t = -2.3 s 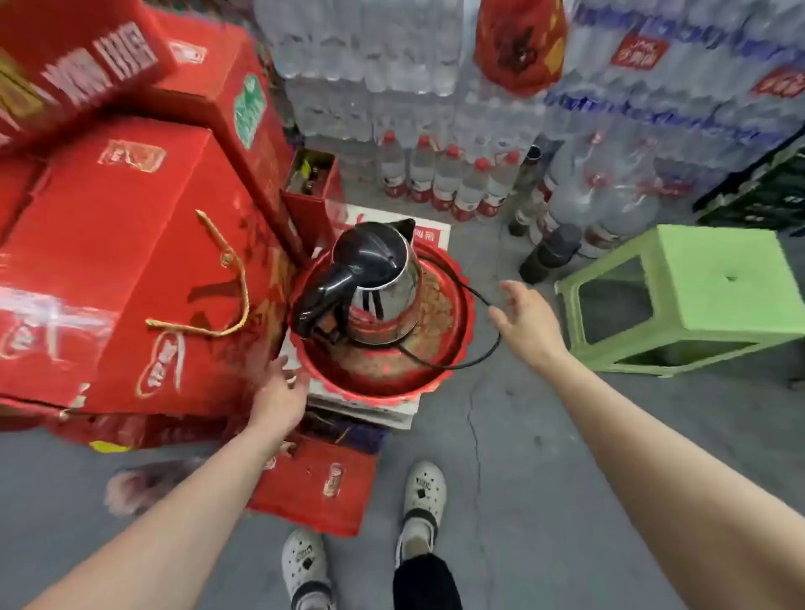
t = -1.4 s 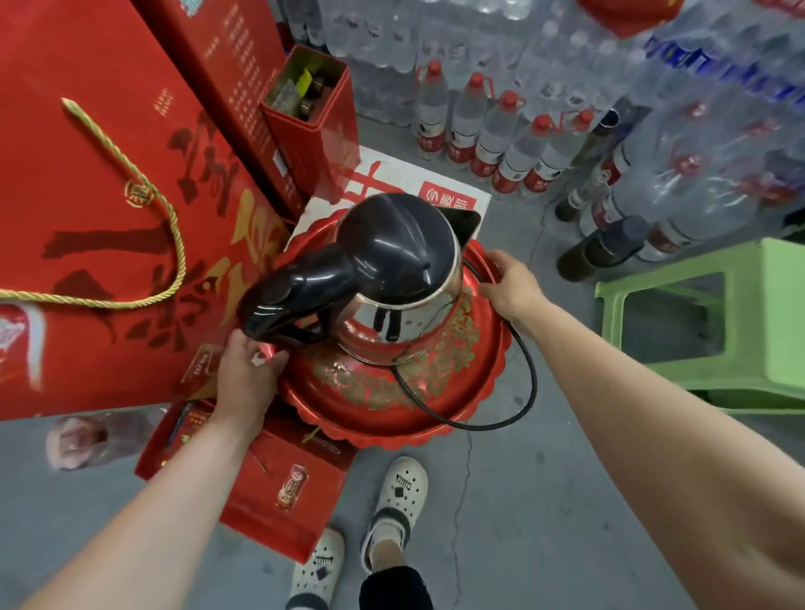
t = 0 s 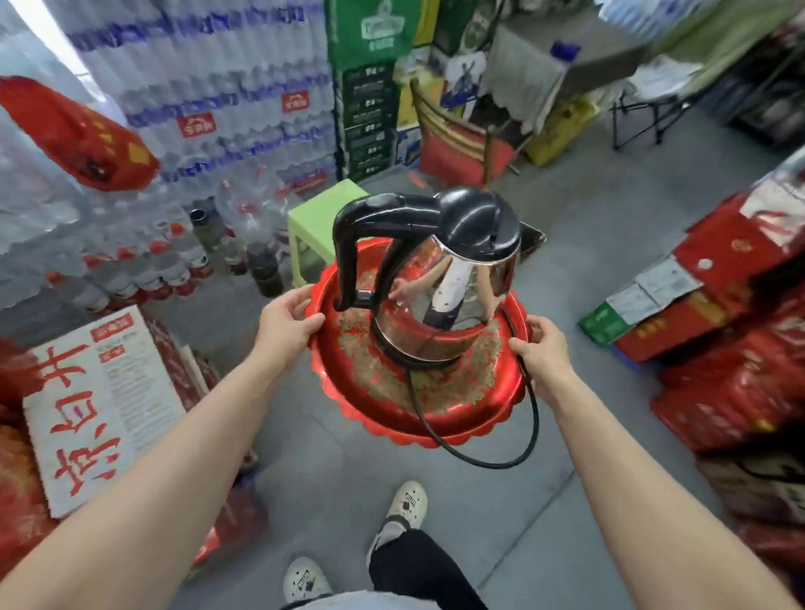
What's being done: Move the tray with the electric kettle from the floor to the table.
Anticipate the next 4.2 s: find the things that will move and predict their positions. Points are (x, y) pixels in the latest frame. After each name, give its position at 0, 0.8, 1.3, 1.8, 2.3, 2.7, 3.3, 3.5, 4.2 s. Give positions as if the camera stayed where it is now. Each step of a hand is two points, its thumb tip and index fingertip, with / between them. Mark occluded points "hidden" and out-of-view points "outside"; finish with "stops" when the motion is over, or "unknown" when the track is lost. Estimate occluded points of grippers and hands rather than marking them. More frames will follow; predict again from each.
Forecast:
red round tray: (419, 346) (583, 193) (644, 119) (668, 71) (674, 41) (676, 26) (651, 3) (637, 4) (591, 23)
steel electric kettle with black handle: (443, 279) (620, 134) (679, 64) (693, 26) (693, 3) outside outside outside (584, 9)
black kettle base with cord: (419, 352) (583, 194) (645, 119) (668, 71) (674, 42) (677, 27) (652, 3) (640, 5) (595, 24)
left hand: (318, 325)/(318, 291) (519, 156)/(519, 141) (592, 85)/(589, 73) (623, 46)/(623, 38) (632, 25)/(631, 18) (638, 17)/(634, 11) outside (609, 3)/outside (570, 25)/(560, 24)
right hand: (514, 348)/(519, 323) (653, 206)/(664, 197) (703, 129)/(712, 124) (715, 79)/(723, 71) (717, 45)/(723, 38) (712, 24)/(716, 19) outside outside (604, 13)/(603, 11)

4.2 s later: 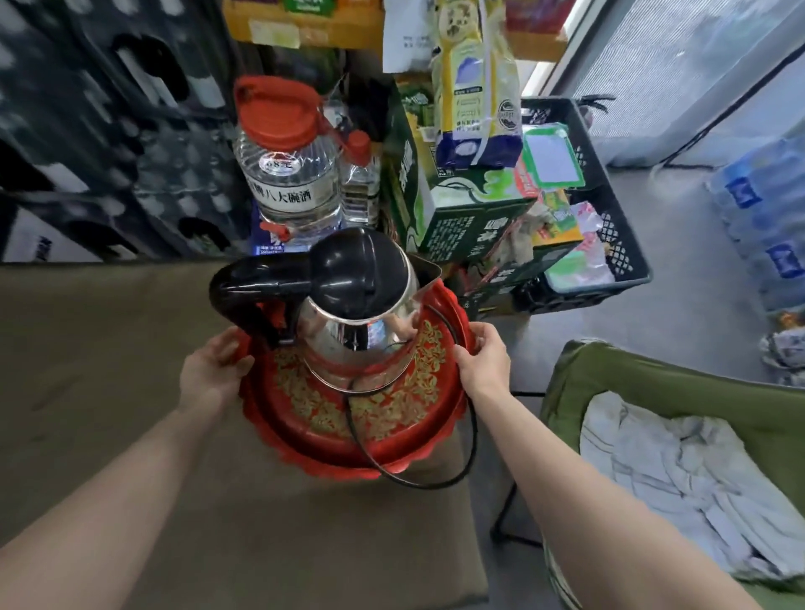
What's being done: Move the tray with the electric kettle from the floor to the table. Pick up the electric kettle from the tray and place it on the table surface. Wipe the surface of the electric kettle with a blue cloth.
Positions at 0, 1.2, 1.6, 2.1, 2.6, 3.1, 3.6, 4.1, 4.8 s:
red round tray: (356, 375) (367, 347) stops
steel electric kettle with black handle: (357, 312) (203, 459) hidden hidden hidden hidden hidden hidden hidden
black kettle base with cord: (360, 389) (358, 349) stops
left hand: (248, 362)/(236, 335) (204, 333)/(183, 299) outside outside outside outside outside outside outside
right hand: (454, 344)/(464, 327) (426, 287)/(394, 254) (78, 428)/(30, 372) outside outside outside outside outside outside

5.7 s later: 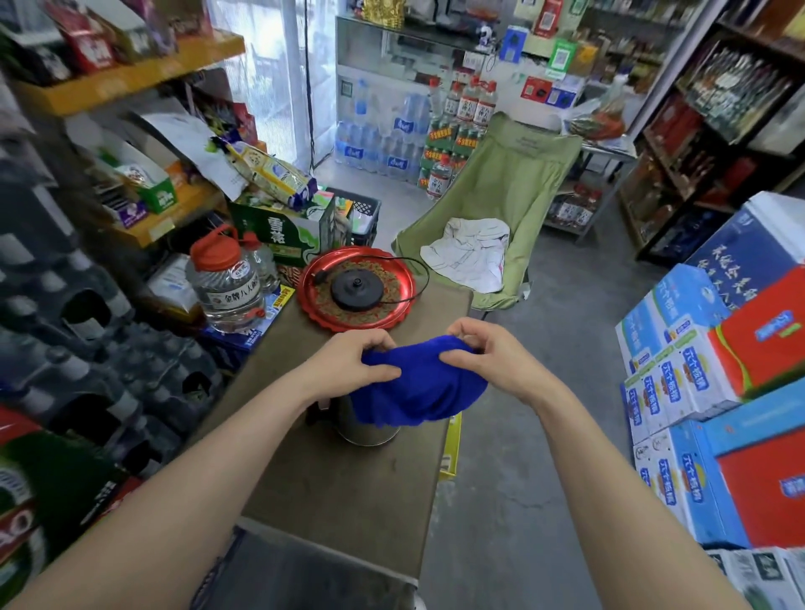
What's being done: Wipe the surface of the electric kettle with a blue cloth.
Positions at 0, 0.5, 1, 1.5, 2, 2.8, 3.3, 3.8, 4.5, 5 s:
steel electric kettle with black handle: (365, 425) (365, 425) (365, 425) (365, 425) (365, 425) (365, 425) (365, 425) (365, 425) (365, 409) (357, 508)
blue cloth: (418, 382) (431, 376) (452, 364) (429, 397) (420, 377) (428, 360) (425, 404) (388, 420) (392, 401) (372, 443)
left hand: (399, 372)/(397, 364) (402, 349)/(411, 347) (403, 299)/(410, 295) (388, 344)/(393, 346) (385, 324)/(367, 305) (432, 308)/(421, 326) (407, 379)/(394, 343) (377, 410)/(357, 386) (326, 397)/(316, 383) (333, 422)/(317, 429)
right hand: (441, 357)/(446, 353) (467, 333)/(461, 328) (496, 312)/(498, 309) (467, 376)/(476, 362) (459, 361)/(454, 342) (444, 285)/(419, 312) (416, 392)/(414, 387) (390, 385)/(398, 402) (380, 410)/(392, 384) (362, 445)/(369, 430)

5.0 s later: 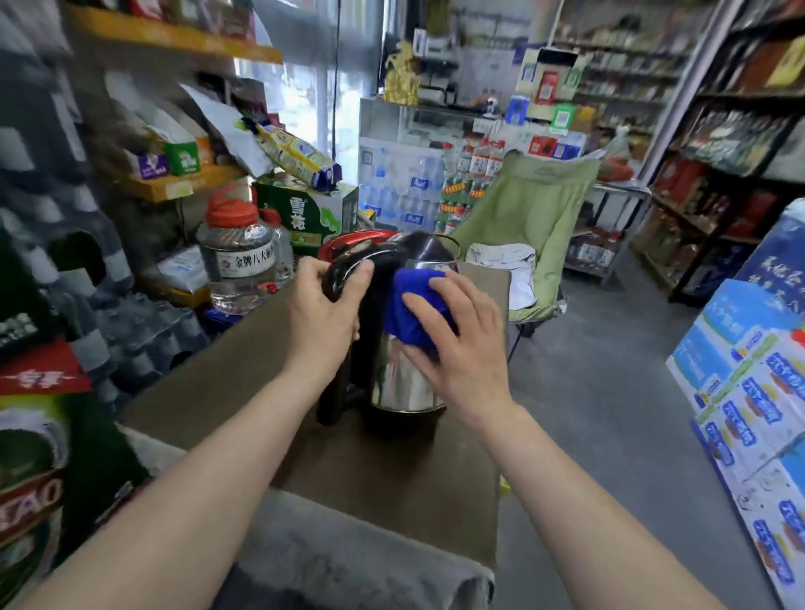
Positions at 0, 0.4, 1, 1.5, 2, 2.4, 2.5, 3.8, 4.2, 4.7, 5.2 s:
steel electric kettle with black handle: (409, 330) (422, 424) (441, 394) (398, 366) (374, 366) (391, 410) (379, 378) (377, 410) (378, 377) (383, 360) (374, 380)
blue cloth: (419, 306) (411, 386) (440, 223) (375, 285) (358, 358) (400, 255) (366, 352) (414, 258) (404, 248) (363, 300) (371, 254)
left hand: (365, 262)/(340, 278) (338, 250)/(300, 280) (350, 172)/(319, 204) (302, 178)/(291, 221) (268, 207)/(263, 239) (303, 233)/(277, 261) (284, 224)/(262, 258) (280, 241)/(251, 270) (269, 213)/(253, 251) (262, 215)/(256, 242) (266, 208)/(258, 238)
right hand: (402, 332)/(415, 291) (395, 398)/(375, 360) (431, 222)/(434, 180) (344, 314)/(347, 277) (352, 386)/(321, 361) (391, 290)/(388, 245) (349, 378)/(335, 346) (416, 275)/(418, 242) (381, 288)/(386, 243) (344, 332)/(344, 292) (355, 283)/(363, 239)

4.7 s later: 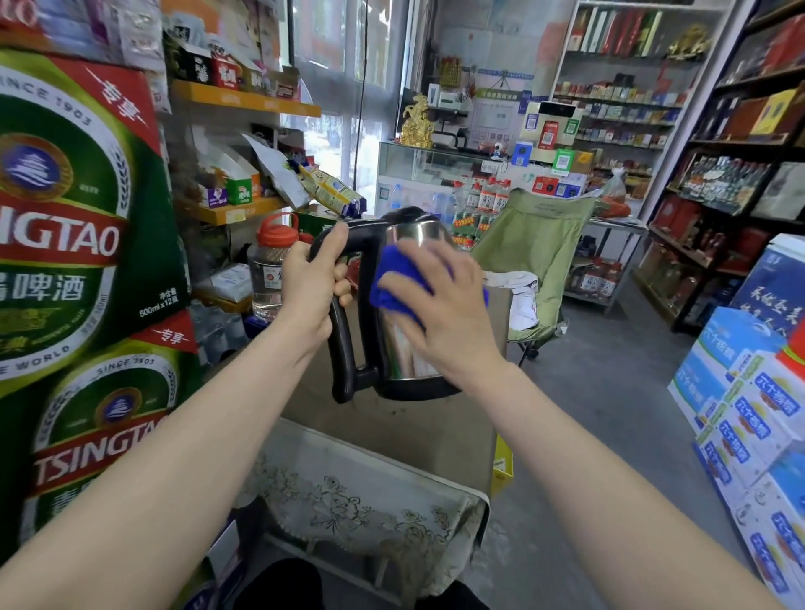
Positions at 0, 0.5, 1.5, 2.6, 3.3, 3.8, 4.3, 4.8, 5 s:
steel electric kettle with black handle: (418, 306) (413, 315) (397, 294) (413, 297) (403, 347) (428, 363) (414, 376) (416, 358) (423, 371)
blue cloth: (402, 278) (409, 249) (458, 290) (480, 300) (433, 337) (474, 316) (388, 314) (307, 357) (319, 361)
left hand: (345, 224)/(336, 242) (348, 220)/(339, 239) (312, 223)/(306, 243) (322, 220)/(316, 241) (384, 300)/(355, 317) (420, 341)/(395, 334) (392, 280)/(394, 287) (302, 315)/(305, 331) (303, 314)/(314, 327)
right hand: (389, 299)/(391, 272) (398, 267)/(404, 240) (463, 279)/(463, 258) (484, 295)/(474, 288) (432, 356)/(431, 322) (479, 293)/(475, 281) (419, 268)/(399, 266) (389, 381)/(410, 374) (448, 338)/(457, 345)

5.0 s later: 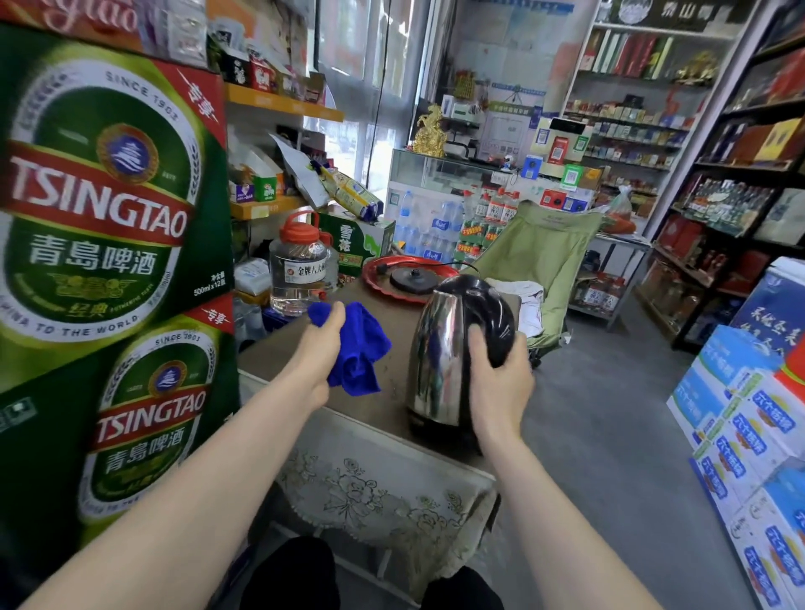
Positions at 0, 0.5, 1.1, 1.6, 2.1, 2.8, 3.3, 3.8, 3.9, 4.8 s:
steel electric kettle with black handle: (453, 356) (444, 298) (447, 289) (448, 279) (438, 295) (457, 313) (459, 310) (459, 321) (460, 325) (444, 317)
blue cloth: (355, 345) (434, 299) (431, 293) (432, 294) (382, 276) (440, 252) (438, 300) (374, 315) (371, 319) (411, 269)
left hand: (344, 300)/(350, 314) (455, 328)/(448, 268) (440, 327)/(432, 276) (442, 329)/(429, 272) (373, 250)/(368, 243) (440, 232)/(430, 203) (450, 321)/(447, 278) (377, 273)/(377, 299) (363, 280)/(373, 298) (405, 245)/(400, 243)
right hand: (475, 328)/(482, 336) (484, 269)/(498, 259) (487, 251)/(501, 237) (497, 244)/(509, 234) (506, 253)/(506, 257) (479, 278)/(497, 265) (483, 268)/(494, 263) (508, 272)/(515, 286) (512, 275)/(519, 282) (494, 271)/(498, 282)

